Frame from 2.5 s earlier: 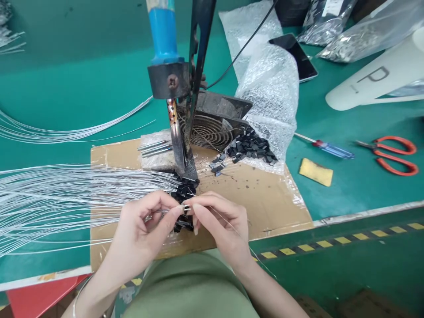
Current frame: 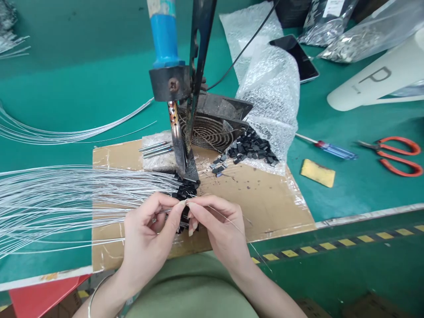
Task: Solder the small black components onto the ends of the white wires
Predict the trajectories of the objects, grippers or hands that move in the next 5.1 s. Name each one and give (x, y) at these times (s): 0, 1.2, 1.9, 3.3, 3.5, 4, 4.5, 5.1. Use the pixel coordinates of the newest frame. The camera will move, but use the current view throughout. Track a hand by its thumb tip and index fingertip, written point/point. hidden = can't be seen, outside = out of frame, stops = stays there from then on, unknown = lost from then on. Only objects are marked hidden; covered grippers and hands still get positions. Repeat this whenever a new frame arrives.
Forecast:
white wire with small connector end: (167, 211) (168, 211) (168, 209) (166, 211) (167, 210) (163, 200) (162, 189) (161, 185)
small black component: hidden hidden (221, 169) (189, 204) (189, 203) (184, 193) (186, 182) (184, 178)
thin solder wire strand: (237, 228) (235, 224) (223, 207) (230, 234) (231, 235) (232, 237) (247, 227) (248, 220)
left hand: (180, 205)/(181, 214) (180, 205)/(182, 212) (176, 206)/(177, 209) (181, 205)/(181, 211) (182, 205)/(181, 210) (180, 197)/(179, 200) (178, 186)/(178, 189) (177, 181)/(176, 185)
right hand: (189, 207)/(188, 207) (193, 205)/(188, 205) (221, 176)/(217, 179) (192, 202)/(181, 199) (216, 201)/(190, 191) (202, 202)/(205, 216) (203, 193)/(209, 207) (204, 187)/(208, 203)

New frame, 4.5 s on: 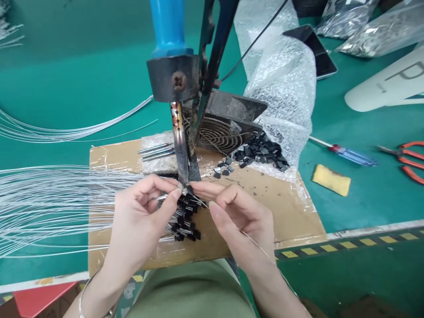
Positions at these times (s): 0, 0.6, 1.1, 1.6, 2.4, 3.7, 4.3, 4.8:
right hand: (207, 202)/(214, 219) (208, 196)/(213, 216) (205, 199)/(212, 216) (204, 199)/(210, 217) (204, 198)/(211, 216) (203, 198)/(209, 215) (202, 199)/(210, 215) (200, 199)/(206, 214)

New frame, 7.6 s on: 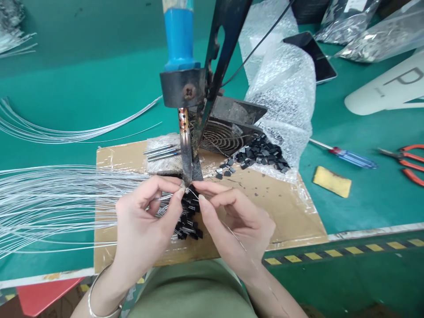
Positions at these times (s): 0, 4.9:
right hand: (201, 203)/(204, 215) (250, 211)/(252, 212)

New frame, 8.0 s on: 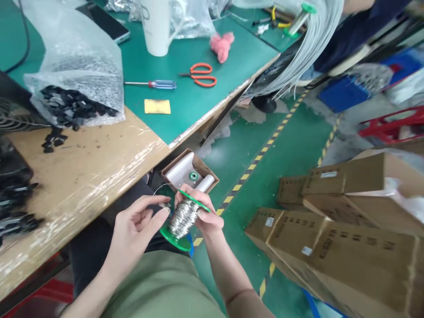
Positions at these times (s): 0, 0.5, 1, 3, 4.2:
green spool of solder wire: (184, 218) (144, 243) (151, 238) (193, 179) hidden
left hand: (169, 206)/(168, 200) (156, 228)/(152, 222) (155, 225)/(153, 217) (189, 186)/(186, 184) unknown
right hand: (200, 215)/(190, 212) (167, 232)/(164, 225) (166, 224)/(165, 223) (199, 172)/(201, 170) (98, 255)/(98, 260)

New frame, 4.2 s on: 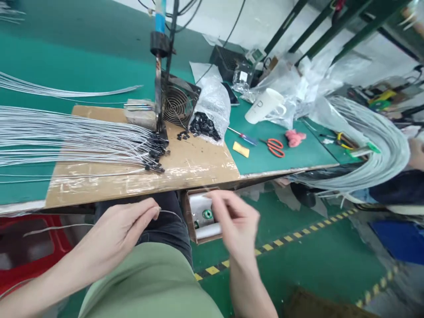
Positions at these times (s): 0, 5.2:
right hand: (217, 198)/(207, 202) (153, 211)/(143, 208)

